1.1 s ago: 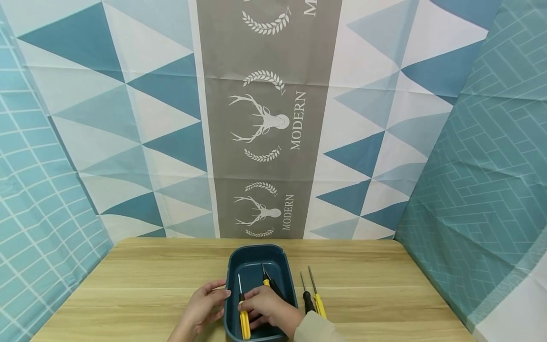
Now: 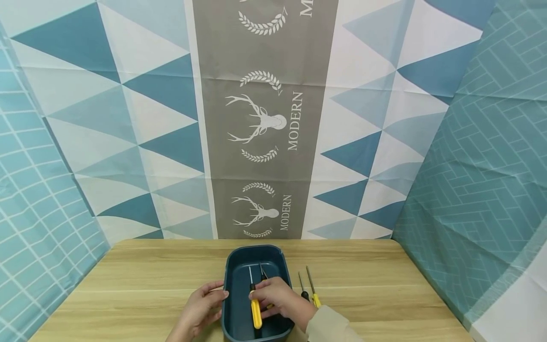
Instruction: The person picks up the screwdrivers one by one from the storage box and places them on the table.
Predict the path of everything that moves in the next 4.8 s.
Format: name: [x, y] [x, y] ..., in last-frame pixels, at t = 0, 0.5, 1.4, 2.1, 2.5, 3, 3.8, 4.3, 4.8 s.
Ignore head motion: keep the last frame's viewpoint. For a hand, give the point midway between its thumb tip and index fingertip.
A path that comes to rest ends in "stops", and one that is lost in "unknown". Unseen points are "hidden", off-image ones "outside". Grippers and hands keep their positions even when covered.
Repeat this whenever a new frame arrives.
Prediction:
yellow screwdriver with black collar: [255, 302] [260, 298] [270, 291] [281, 285] [284, 285] [291, 284] [303, 285] [312, 287] [319, 290]
right hand: [245, 298] [252, 293] [263, 287] [273, 282] [276, 282] [283, 281] [297, 283] [308, 284] [314, 288]

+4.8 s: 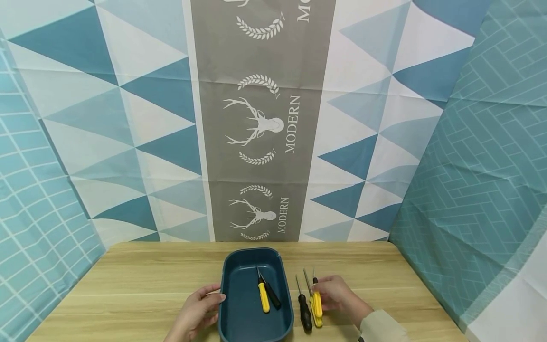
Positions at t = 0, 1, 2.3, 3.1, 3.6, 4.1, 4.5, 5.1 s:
yellow screwdriver with black collar: [316, 293] [321, 297] [321, 298] [320, 297] [320, 297] [322, 303] [322, 303] hidden
left hand: [216, 295] [216, 294] [216, 294] [216, 294] [216, 294] [216, 294] [212, 291] [205, 288]
right hand: [311, 290] [316, 296] [316, 297] [315, 296] [315, 294] [308, 280] [294, 280] [280, 283]

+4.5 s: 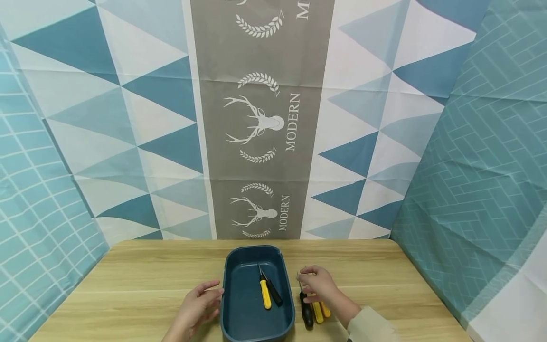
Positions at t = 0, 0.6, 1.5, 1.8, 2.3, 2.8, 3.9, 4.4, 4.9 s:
left hand: [214, 288] [207, 285] [219, 275] [230, 272] [246, 271] [251, 273] [256, 283] stops
right hand: [295, 277] [281, 280] stops

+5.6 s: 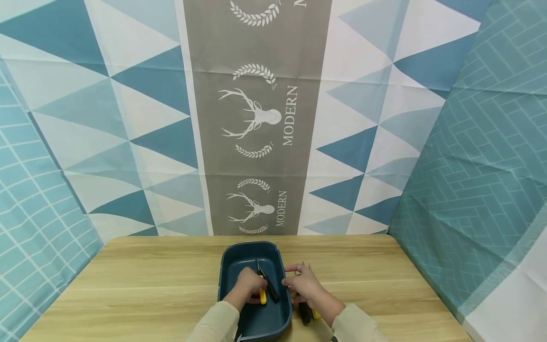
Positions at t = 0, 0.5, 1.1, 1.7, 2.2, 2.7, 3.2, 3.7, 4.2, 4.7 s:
yellow screwdriver with black collar: [261, 282] [261, 277] [257, 270] [247, 267] [235, 267] [227, 269] [215, 273] [204, 278] [193, 285] [185, 289]
left hand: [255, 288] [258, 283] [255, 276] [243, 272] [231, 271] [222, 273] [208, 277] [197, 283] [186, 290] [179, 296]

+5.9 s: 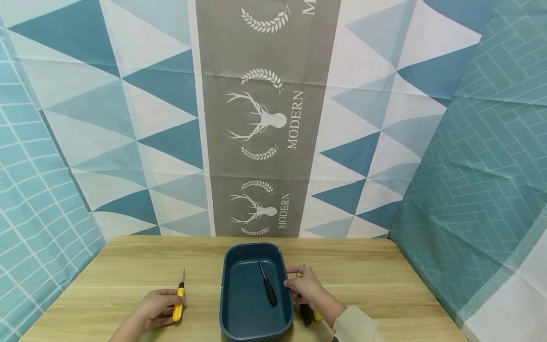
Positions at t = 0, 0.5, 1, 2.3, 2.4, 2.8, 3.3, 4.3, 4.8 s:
left hand: [174, 302] [174, 303] [174, 304] [167, 294] [168, 291] [176, 278] [189, 269] [206, 267] [218, 267]

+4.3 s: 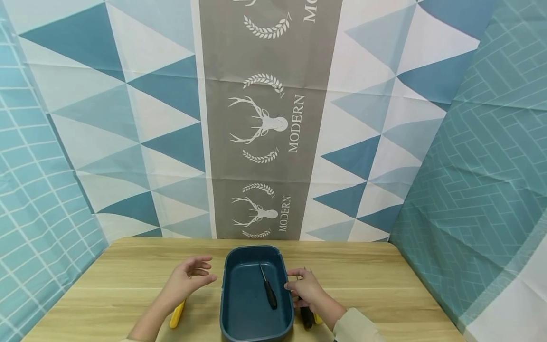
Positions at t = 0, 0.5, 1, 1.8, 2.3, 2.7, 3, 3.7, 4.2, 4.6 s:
left hand: [207, 269] [219, 269] [231, 267] [246, 271] [248, 271] [253, 277] [257, 279] [260, 285] stops

